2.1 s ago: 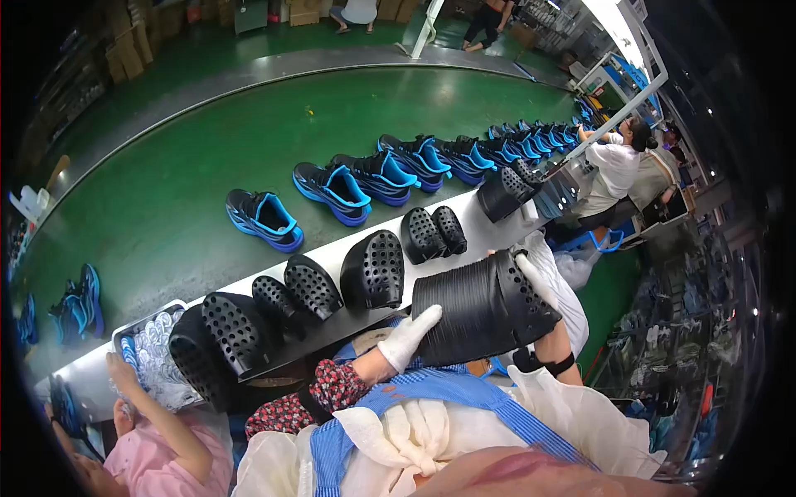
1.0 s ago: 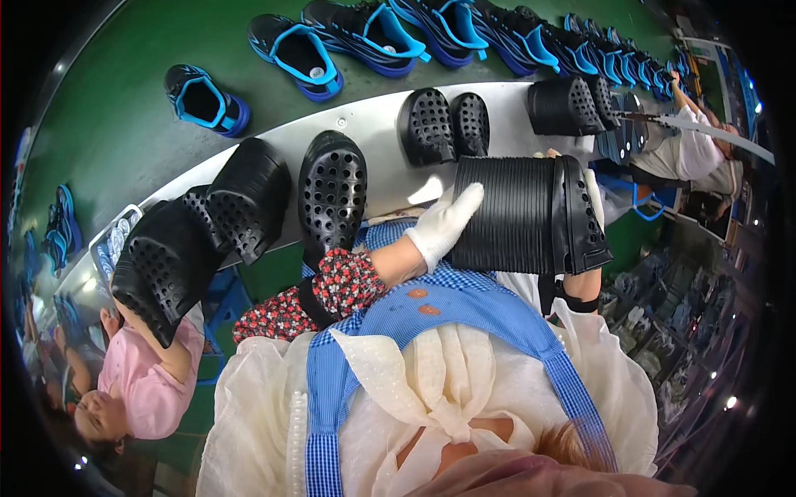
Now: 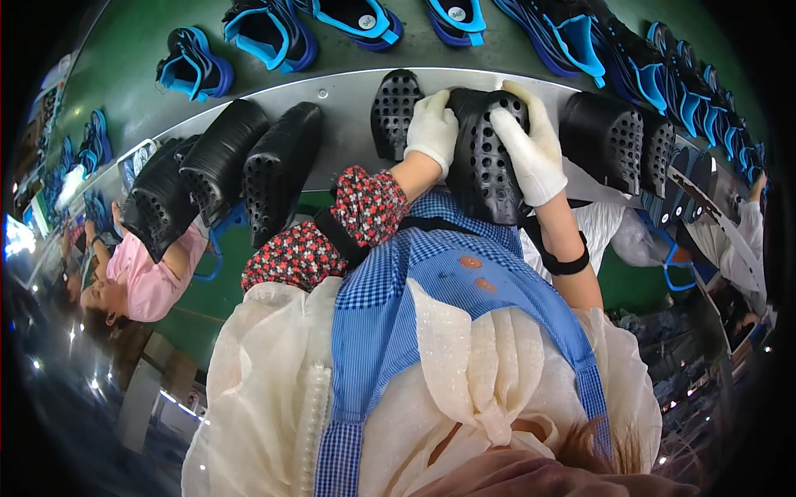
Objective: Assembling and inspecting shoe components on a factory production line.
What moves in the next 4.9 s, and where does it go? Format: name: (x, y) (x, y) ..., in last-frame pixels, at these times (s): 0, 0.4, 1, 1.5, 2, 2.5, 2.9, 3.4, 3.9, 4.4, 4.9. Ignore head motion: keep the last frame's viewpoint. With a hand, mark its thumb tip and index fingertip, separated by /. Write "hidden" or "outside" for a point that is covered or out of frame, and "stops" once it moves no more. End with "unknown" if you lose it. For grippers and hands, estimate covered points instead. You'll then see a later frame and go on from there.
stack of black perforated shoe inserts: (486, 152) (482, 163) (458, 143) (467, 144) (474, 136) (454, 146) (473, 143) (449, 144) (469, 138) (487, 153) (489, 176)
black and blue sneaker: (194, 65) (194, 65) (176, 77) outside outside outside stops
black and blue sneaker: (270, 34) (270, 34) (270, 34) outside outside outside stops
black and blue sneaker: (354, 17) (354, 17) (354, 17) outside outside outside stops
black and blue sneaker: (455, 17) (455, 17) (455, 17) outside outside outside stops
black and blue sneaker: (560, 37) (560, 37) (560, 37) (560, 37) (602, 27) (588, 18) stops
left hand: (452, 107)/(449, 95) (443, 88)/(417, 58) (201, 82)/(200, 77) (297, 16)/(302, 4) outside (280, 24)/outside (323, 203)/(337, 125) (418, 174)/(405, 124) (440, 139)/(447, 116) (435, 153)/(428, 124) (208, 192)/(196, 156)
right hand: (497, 116)/(510, 88) (502, 121)/(510, 87) (447, 132)/(481, 87) (445, 133)/(482, 91) (446, 130)/(487, 78) (428, 140)/(445, 81) (475, 131)/(502, 72) (448, 152)/(487, 86) (470, 127)/(501, 86) (473, 118)/(499, 59) (436, 111)/(444, 47)

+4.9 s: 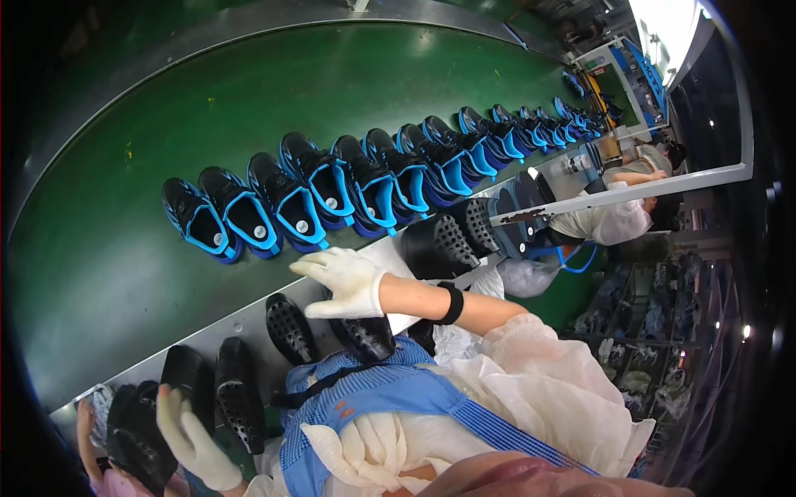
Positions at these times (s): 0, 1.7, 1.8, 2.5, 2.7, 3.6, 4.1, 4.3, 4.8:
stack of black perforated shoe inserts: (363, 331) (363, 331) (363, 331) (363, 331) (363, 331) (363, 331) (363, 331) (360, 316) (354, 310)
stack of black perforated shoe inserts: (240, 391) (270, 371) (272, 370) (277, 373) (264, 374) (298, 351) (307, 344) (314, 340) (312, 337)
left hand: (189, 415)/(168, 390) (235, 363)/(255, 359) (236, 362)/(256, 358) (231, 358)/(247, 352) (240, 349)/(246, 334) (259, 307)/(274, 300) (268, 317)/(281, 309) (264, 308)/(289, 305) (268, 305)/(291, 298)
right hand: (311, 312)/(296, 265) (245, 366)/(242, 337) (246, 364)/(242, 336) (247, 368)/(241, 334) (223, 361)/(223, 324) (284, 340)/(278, 299) (380, 267)/(376, 261) (372, 277)/(353, 277) (365, 283)/(349, 280)

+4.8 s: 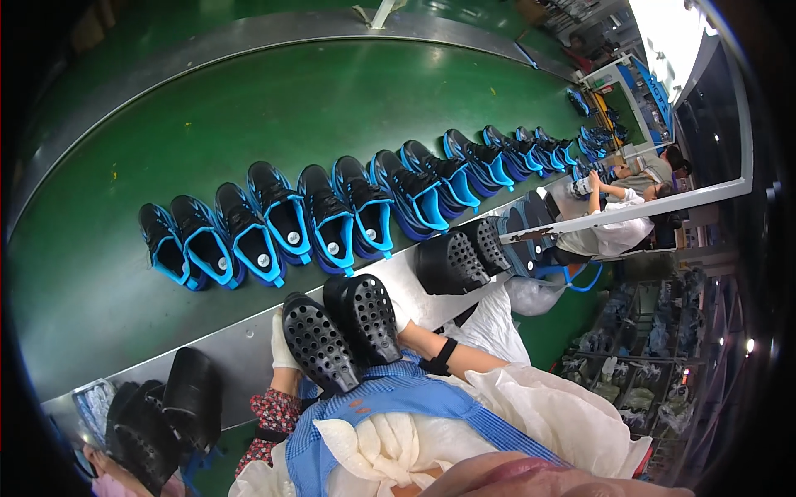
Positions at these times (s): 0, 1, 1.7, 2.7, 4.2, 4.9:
black and blue sneaker: (172, 247) (157, 237) (240, 218) (263, 264) (254, 348) (254, 348)
black and blue sneaker: (209, 241) (201, 235) (295, 218) (312, 244) (272, 245) (272, 245)
black and blue sneaker: (280, 211) (275, 208) (361, 164) hidden hidden hidden
single black perforated shoe insert: hidden hidden hidden hidden (333, 340) (347, 368)
left hand: (277, 310)/(300, 304) (201, 251)/(182, 254) (299, 237)/(284, 243) (296, 224)/(278, 228) (351, 382)/(346, 376) (262, 375)/(275, 342)
right hand: (374, 293)/(358, 289) (304, 259)/(302, 233) (377, 202)/(377, 185) (353, 298)/(341, 274) (366, 358)/(363, 336) (384, 387)/(378, 370)

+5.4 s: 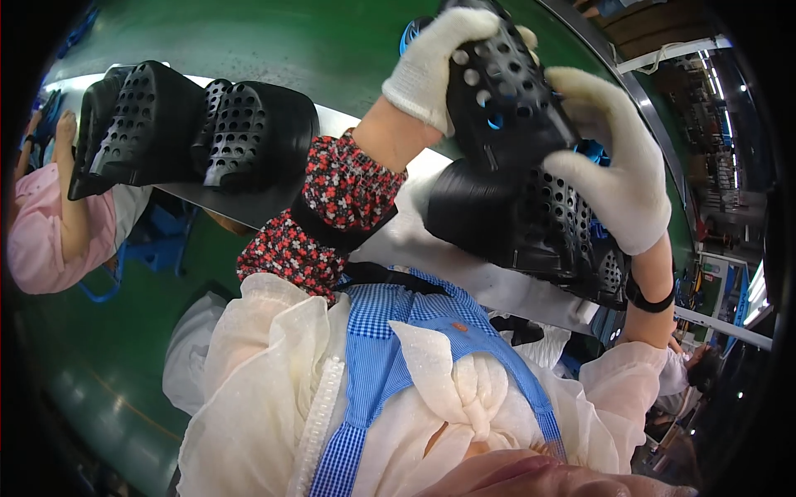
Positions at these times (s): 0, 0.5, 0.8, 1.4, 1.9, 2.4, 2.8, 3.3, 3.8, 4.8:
black and blue sneaker: (414, 35) (414, 35) (419, 51) (407, 49) (399, 52) (404, 47) (381, 49) (376, 42) (369, 35) (336, 43)
single black perforated shoe insert: (504, 93) (477, 49) (475, 85) hidden hidden hidden hidden hidden hidden hidden
single black perforated shoe insert: hidden hidden hidden hidden hidden hidden (558, 182) (552, 167) stops
left hand: (486, 11)/(519, 31) outside/(449, 1) (456, 101)/(448, 98) (439, 110)/(437, 107) (434, 105)/(429, 100) (414, 95)/(396, 91) (390, 77)/(380, 59) (385, 55)/(376, 50) (386, 48)/(376, 41) (439, 85)/(436, 69)
right hand: (543, 162)/(565, 93) (484, 54)/(506, 71) (488, 84)/(508, 96) (423, 67)/(440, 71) (408, 56)/(419, 54) (606, 150)/(599, 125) (557, 227)/(577, 198) (555, 221)/(572, 199) (555, 219)/(573, 192) (550, 218)/(569, 183)

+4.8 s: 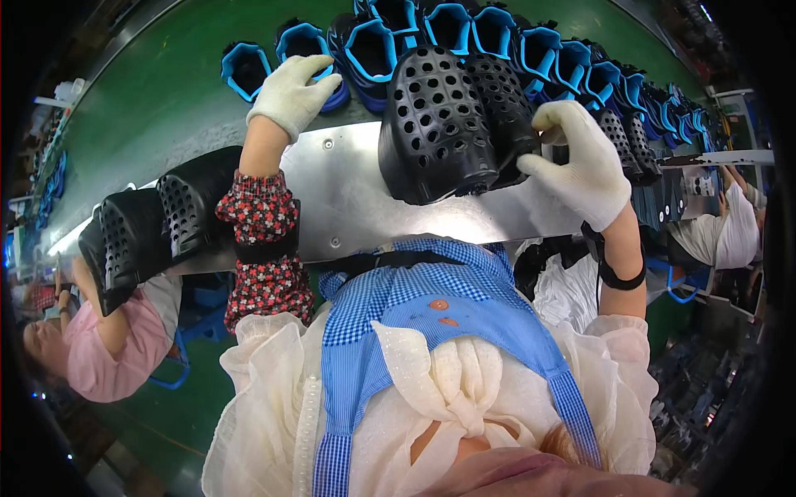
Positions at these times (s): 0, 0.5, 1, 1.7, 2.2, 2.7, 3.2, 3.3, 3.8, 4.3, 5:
black and blue sneaker: (307, 52) (307, 52) (307, 52) (307, 52) (307, 52) (287, 55) (285, 66) (285, 67) (280, 76) (244, 78) (229, 88)
black and blue sneaker: (367, 60) (367, 60) (367, 60) (367, 60) (367, 60) (367, 60) (367, 60) (367, 60) (367, 60) (367, 60) (282, 45)
black and blue sneaker: (396, 19) (396, 19) (396, 19) (396, 19) (396, 19) (396, 19) (396, 19) (396, 19) (396, 19) (271, 38) (312, 24)
single black perforated shoe insert: (505, 106) (530, 94) (319, 38) (311, 57) (270, 67) (285, 60) hidden hidden hidden hidden hidden
left hand: (337, 78)/(328, 60) (334, 64)/(329, 43) (289, 8)/outside (319, 69)/(306, 70) (254, 65)/(264, 52) (306, 85)/(285, 72) (311, 82)/(304, 83) (313, 102)/(311, 100) (300, 98)/(300, 100) (272, 86)/(255, 86) (327, 59)/(307, 53)
right hand: (528, 166)/(534, 112) (559, 141)/(554, 75) (390, 57)/outside (322, 49)/(360, 46) (299, 73)/(325, 51) (302, 55)/(332, 52) (298, 54)/(302, 50) (276, 64)/(287, 58) (244, 67)/(265, 64) (303, 41)/(304, 35) (368, 80)/(377, 68)

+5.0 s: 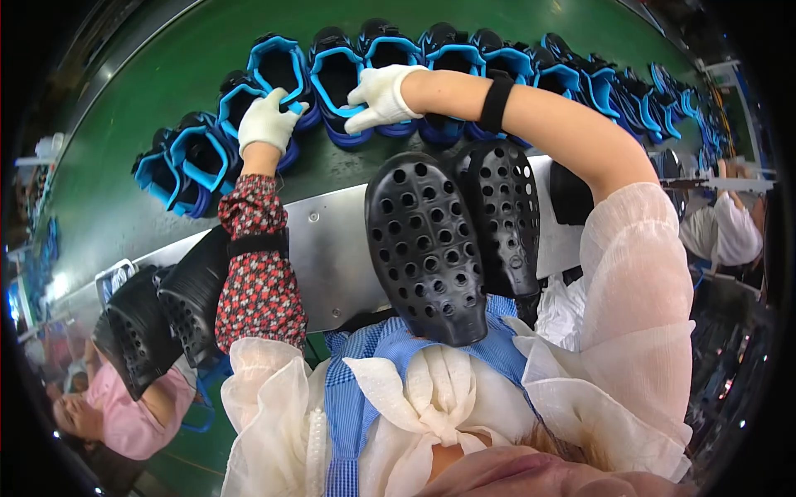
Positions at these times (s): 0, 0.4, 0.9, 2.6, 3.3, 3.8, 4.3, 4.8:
stack of black perforated shoe inserts: (504, 217) (504, 217) (506, 262) (539, 282) (558, 280) (537, 215) (553, 230) (543, 217)
black and blue sneaker: (249, 114) (315, 105) (301, 130) (301, 130) (301, 130) (301, 130) (301, 130) hidden
black and blue sneaker: (281, 77) (371, 91) (353, 90) (353, 90) (353, 90) (353, 90) (353, 90) hidden
black and blue sneaker: (338, 87) (444, 83) (413, 79) (413, 79) (413, 79) (413, 79) (413, 79) hidden
single black perforated shoe insert: hidden hidden (500, 302) (603, 335) (627, 254) (584, 220) (575, 219) (586, 186)
left hand: (307, 104)/(285, 99) (384, 113)/(378, 99) (365, 127)/(352, 94) (594, 368)/(611, 342) (561, 256)/(590, 226) (514, 249)/(550, 211) (540, 222)/(572, 193) (454, 297)/(555, 222)
right hand: (355, 133)/(364, 111) (476, 118)/(477, 103) (493, 195)/(484, 160) (539, 395)/(650, 301) (603, 296)/(647, 252) (573, 267)/(594, 222) (566, 265)/(585, 220) (573, 252)/(610, 187)

